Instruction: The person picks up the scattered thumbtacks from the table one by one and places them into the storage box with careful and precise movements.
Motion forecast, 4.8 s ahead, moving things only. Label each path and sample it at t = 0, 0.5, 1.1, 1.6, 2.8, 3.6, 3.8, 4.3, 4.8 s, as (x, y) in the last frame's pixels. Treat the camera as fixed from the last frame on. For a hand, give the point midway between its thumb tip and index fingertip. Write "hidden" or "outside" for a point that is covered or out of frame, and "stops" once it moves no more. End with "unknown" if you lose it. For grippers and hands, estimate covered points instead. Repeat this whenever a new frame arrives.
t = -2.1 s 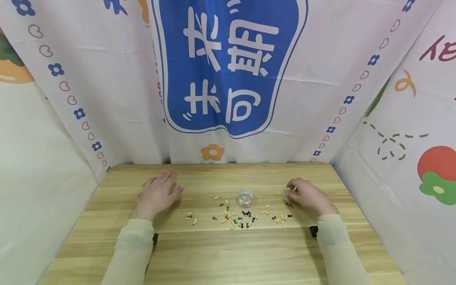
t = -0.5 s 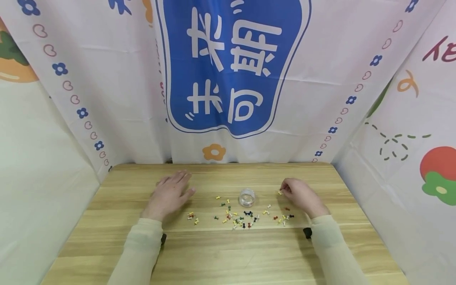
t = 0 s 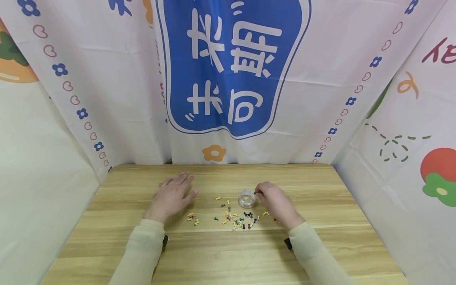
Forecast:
green thumbtack: (255, 193) (253, 196) (250, 202) (250, 201) hidden hidden hidden hidden hidden
red thumbtack: hidden hidden hidden hidden hidden (287, 206) (286, 205) (282, 194) (275, 189)
right hand: (250, 194) (246, 198) (245, 203) (245, 203) (275, 198) (283, 205) (282, 204) (276, 196) (267, 192)

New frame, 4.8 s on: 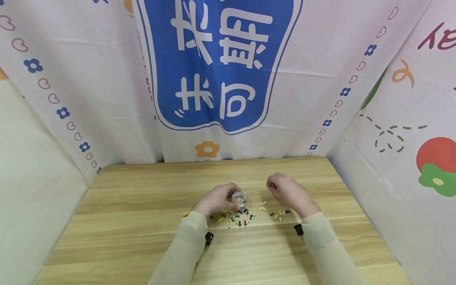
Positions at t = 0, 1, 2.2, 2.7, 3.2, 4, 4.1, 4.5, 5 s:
red thumbtack: (269, 186) (251, 194) hidden hidden hidden hidden hidden hidden hidden
right hand: (262, 189) (244, 195) (244, 194) (258, 187) (266, 187) (267, 190) stops

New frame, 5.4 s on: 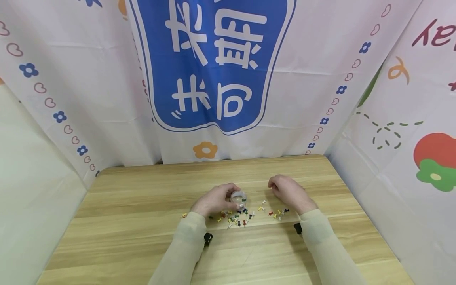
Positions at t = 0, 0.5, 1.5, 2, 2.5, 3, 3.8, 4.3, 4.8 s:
yellow thumbtack: (270, 188) (263, 188) (247, 195) hidden hidden hidden hidden hidden hidden
right hand: (264, 189) (257, 190) (242, 196) (238, 200) (243, 196) (252, 193) (256, 198) (257, 202) (257, 204)

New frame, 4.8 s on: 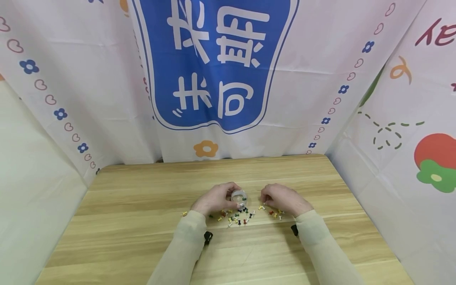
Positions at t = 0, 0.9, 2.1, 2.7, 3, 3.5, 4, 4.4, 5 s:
white thumbtack: (263, 202) (259, 194) (244, 196) hidden hidden hidden hidden hidden hidden
right hand: (258, 202) (254, 193) (238, 199) (240, 197) (245, 194) (253, 195) (256, 202) (256, 206) (258, 206)

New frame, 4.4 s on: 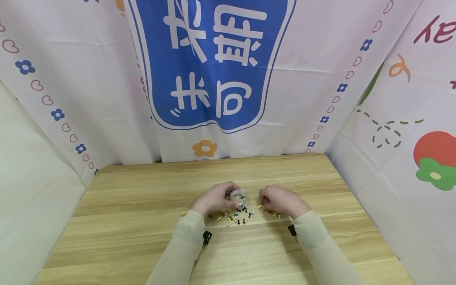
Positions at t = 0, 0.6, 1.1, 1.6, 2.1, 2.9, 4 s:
pale yellow thumbtack: (261, 206) (261, 206) (261, 201) (258, 193) (254, 190) (243, 196) hidden
right hand: (255, 206) (257, 206) (255, 201) (253, 194) (248, 191) (238, 197) (247, 197)

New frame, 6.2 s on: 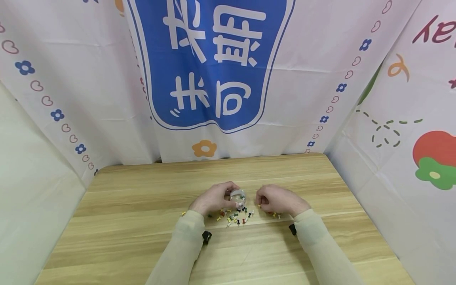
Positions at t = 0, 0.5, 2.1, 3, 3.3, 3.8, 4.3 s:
right hand: (255, 206) (251, 197) (245, 194) (262, 201) (262, 208) stops

